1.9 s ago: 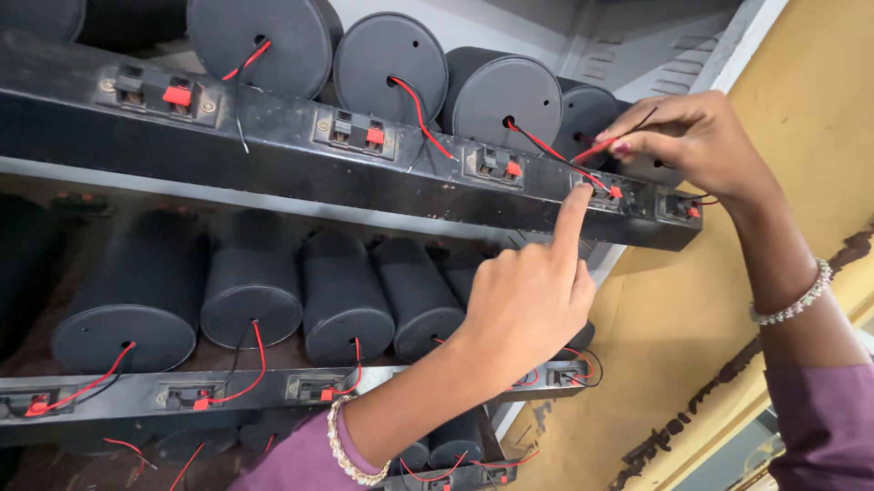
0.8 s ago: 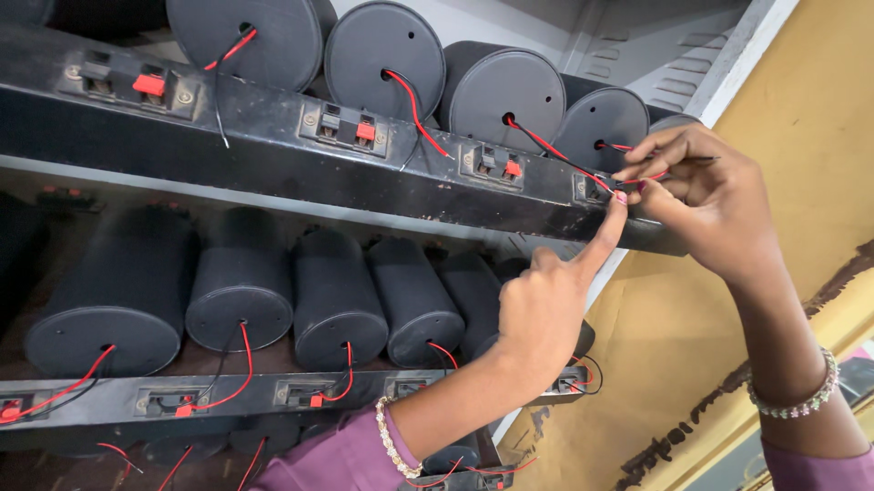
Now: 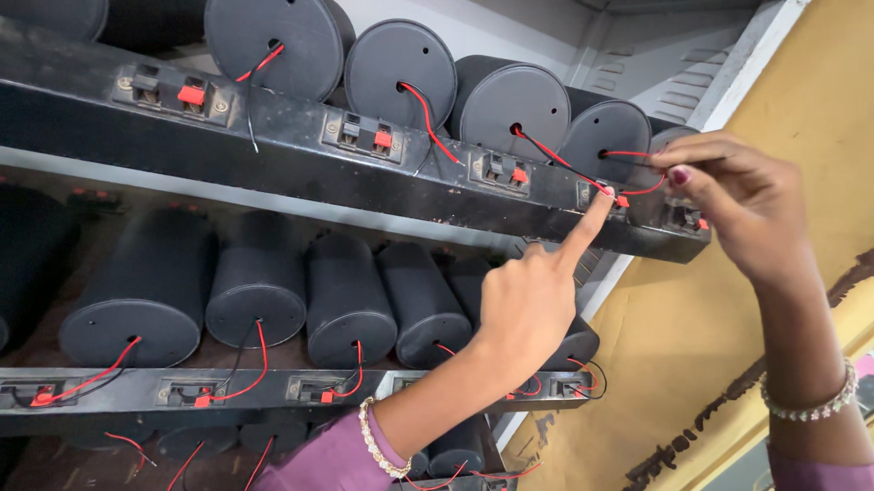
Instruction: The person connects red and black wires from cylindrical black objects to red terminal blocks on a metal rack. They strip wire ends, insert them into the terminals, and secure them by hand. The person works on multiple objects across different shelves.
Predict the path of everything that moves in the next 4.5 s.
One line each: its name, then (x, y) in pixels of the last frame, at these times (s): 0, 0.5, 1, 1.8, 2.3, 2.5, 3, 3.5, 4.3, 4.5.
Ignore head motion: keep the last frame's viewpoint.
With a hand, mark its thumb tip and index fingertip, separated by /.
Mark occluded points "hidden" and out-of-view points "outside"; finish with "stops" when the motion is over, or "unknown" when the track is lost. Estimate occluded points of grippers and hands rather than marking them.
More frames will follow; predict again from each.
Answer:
red and black wire pair: (647, 169) (622, 153) (605, 151) hidden hidden hidden hidden hidden hidden hidden
red and black wire pair: (556, 158) (556, 158) (556, 158) (539, 151) (532, 142) (543, 146) (546, 154) (549, 154) (531, 140) (536, 133)
left hand: (554, 269)/(597, 188) (545, 262)/(591, 194) (540, 262)/(583, 197) (460, 270)/(444, 176) (455, 272)/(454, 175) (446, 252)/(465, 166) (452, 246)/(479, 169) (453, 248)/(477, 171) (431, 254)/(447, 156) (430, 242)/(450, 152)
right hand: (674, 173)/(661, 157) (624, 194)/(625, 183) (607, 190)/(603, 177) (522, 151)/(511, 140) (511, 158)/(520, 154) (517, 165)/(510, 155) (515, 164)/(516, 161) (510, 164)/(511, 159) (534, 144)/(529, 126) (548, 117)/(540, 92)

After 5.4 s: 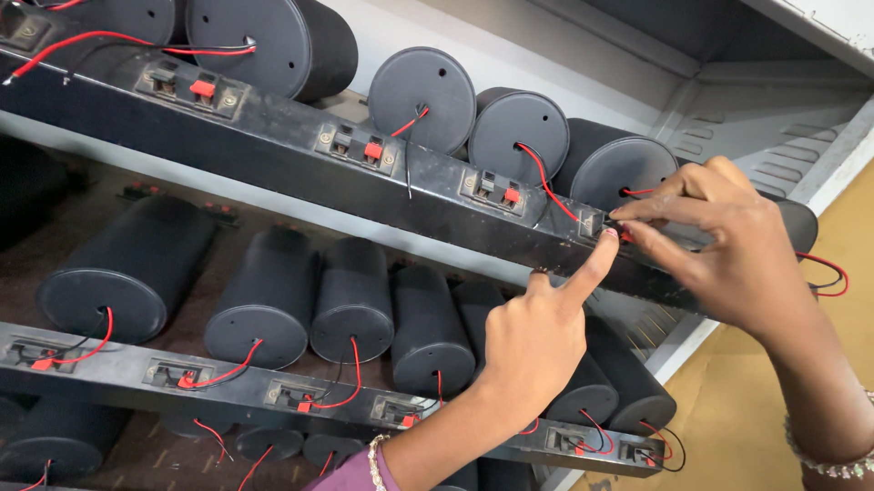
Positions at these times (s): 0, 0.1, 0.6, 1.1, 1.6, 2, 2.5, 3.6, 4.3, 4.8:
red and black wire pair: (647, 192) (647, 192) (629, 221) hidden hidden hidden hidden hidden hidden hidden
red and black wire pair: (544, 181) (544, 181) (544, 181) (542, 158) (515, 139) (503, 131) (511, 130) (545, 141) (533, 138) (529, 136)
left hand: (569, 297)/(607, 232) (569, 297)/(607, 231) (565, 328)/(589, 239) (464, 295)/(465, 202) (412, 244)/(438, 158) (371, 218)/(402, 132) (391, 221)/(420, 142) (431, 236)/(470, 166) (429, 231)/(466, 164) (422, 233)/(463, 163)
right hand: (631, 237)/(622, 210) (628, 232)/(621, 208) (612, 243)/(601, 200) (565, 169)/(553, 164) (484, 149)/(465, 130) (439, 127)/(421, 108) (448, 135)/(434, 120) (510, 163)/(498, 144) (485, 166)/(482, 150) (480, 168)/(475, 147)

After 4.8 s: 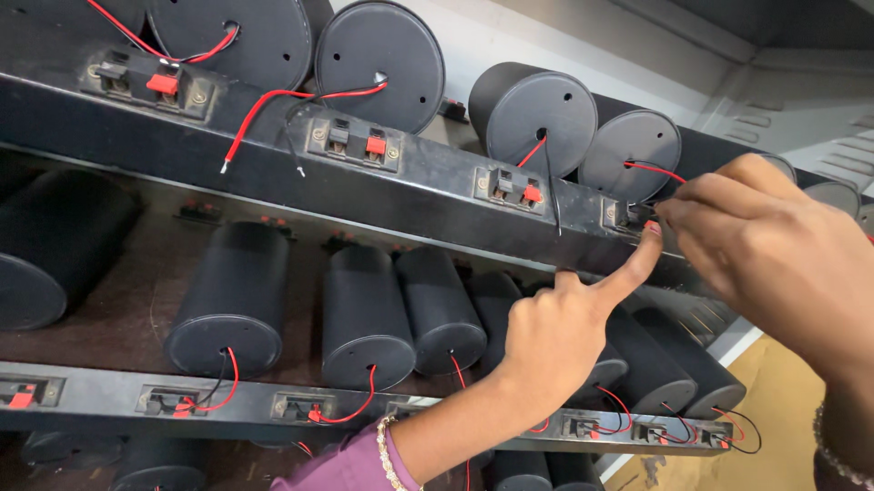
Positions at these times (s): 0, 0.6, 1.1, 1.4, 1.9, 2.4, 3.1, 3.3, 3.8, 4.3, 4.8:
red and black wire pair: (664, 173) (653, 173) (665, 172) (655, 172) (644, 167) (631, 165) (627, 168) (632, 169) hidden hidden hidden
red and black wire pair: (541, 155) (541, 155) (541, 155) (541, 155) (541, 155) (541, 155) (541, 155) (541, 155) (541, 155) (547, 170) (589, 149)
left hand: (582, 289)/(654, 230) (570, 310)/(618, 225) (559, 292)/(620, 218) (554, 284)/(618, 218) (548, 281)/(612, 213) (545, 279)/(608, 220) (544, 301)/(597, 223) (535, 331)/(563, 235) (519, 363)/(547, 251) (482, 366)/(500, 246) (452, 318)/(464, 204)
right hand: (679, 237)/(669, 214) (666, 226)/(671, 189) (675, 223)/(667, 202) (674, 194)/(676, 174) (665, 196)/(657, 185) (643, 201)/(633, 198) (634, 206)/(617, 198) (640, 213)/(633, 194) (589, 204)/(570, 174) (529, 173)/(504, 160) (536, 167)/(539, 160)

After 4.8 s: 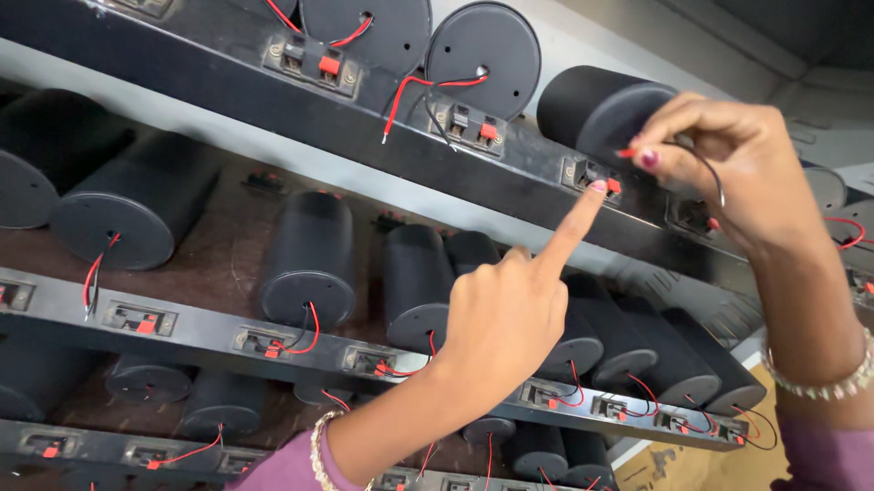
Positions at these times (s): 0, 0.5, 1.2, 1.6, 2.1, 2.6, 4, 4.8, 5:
red and black wire pair: (669, 150) (667, 177) (656, 169) (648, 172) (644, 172) (645, 158) hidden hidden hidden
red and black wire pair: (421, 83) (421, 83) (421, 83) (421, 83) (421, 83) (421, 83) (421, 83) (415, 90) (486, 53)
left hand: (549, 280)/(587, 183) (551, 254)/(611, 184) (555, 249)/(612, 186) (552, 256)/(594, 178) (533, 244)/(579, 170) (540, 240)/(581, 173) (485, 266)/(497, 167) (289, 238)/(293, 101) (307, 229)/(307, 90)
right hand: (640, 159)/(642, 154) (637, 189)/(631, 171) (621, 180)/(619, 154) (641, 189)/(620, 155) (637, 214)/(622, 190) (613, 171)/(613, 147) (530, 163)/(530, 127) (374, 64)/(359, 45) (449, 34)/(450, 19)

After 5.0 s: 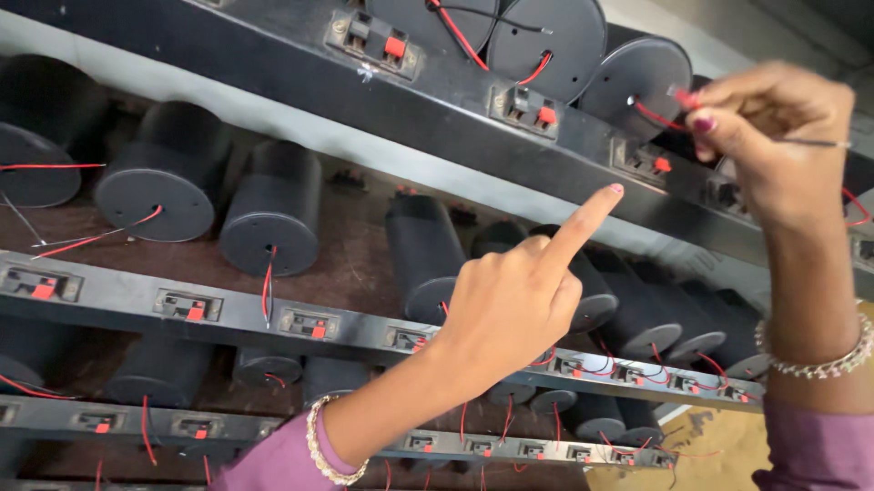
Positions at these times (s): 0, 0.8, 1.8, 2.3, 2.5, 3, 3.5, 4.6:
red and black wire pair: (683, 109) (740, 165) (740, 150) (741, 157) (706, 146) (691, 147) (684, 148) hidden
red and black wire pair: (534, 72) (534, 72) (534, 72) (534, 72) (534, 72) (534, 72) (534, 72) (601, 37)
left hand: (561, 279)/(608, 179) (622, 231)/(690, 174) (610, 243)/(667, 164) (606, 239)/(667, 167) (607, 238)/(668, 165) (608, 237)/(664, 162) (557, 257)/(596, 158) (487, 181)/(483, 57)
right hand: (693, 112)/(693, 99) (710, 166)/(710, 166) (805, 141)/(800, 130) (705, 165)/(700, 143) (703, 157)/(682, 141) (705, 160)/(672, 142) (678, 112)/(666, 86) (588, 38)/outside

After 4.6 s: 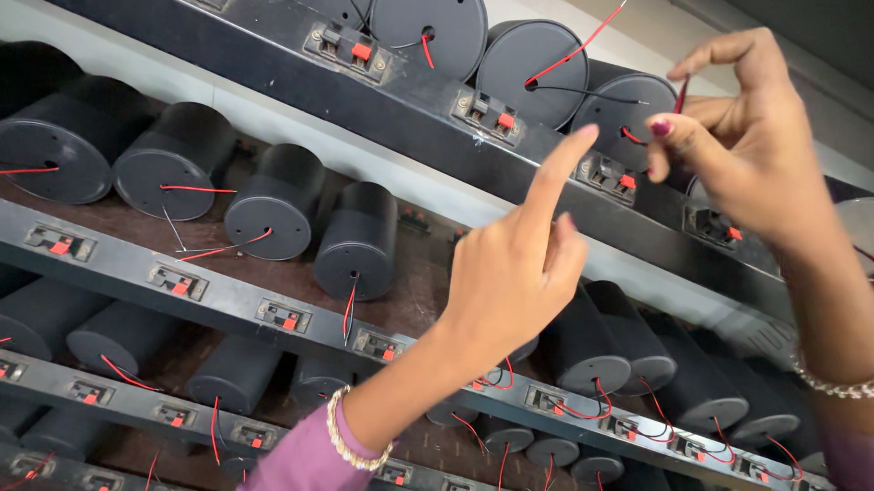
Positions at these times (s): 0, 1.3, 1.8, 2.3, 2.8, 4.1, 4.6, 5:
red and black wire pair: (669, 116) (673, 163) (665, 161) (665, 156) (680, 164) (654, 161) (653, 160) (673, 171)
left hand: (566, 230)/(578, 132) (593, 227)/(625, 168) (580, 238)/(622, 174) (578, 247)/(625, 174) (564, 239)/(605, 159) (555, 244)/(602, 171) (557, 244)/(603, 165) (579, 255)/(633, 173)
right hand: (663, 120)/(677, 80) (661, 185)/(665, 161) (650, 181)/(653, 161) (648, 177)/(649, 158) (711, 153)/(690, 137) (641, 173)/(638, 152) (638, 174)/(639, 156) (658, 194)/(660, 155)

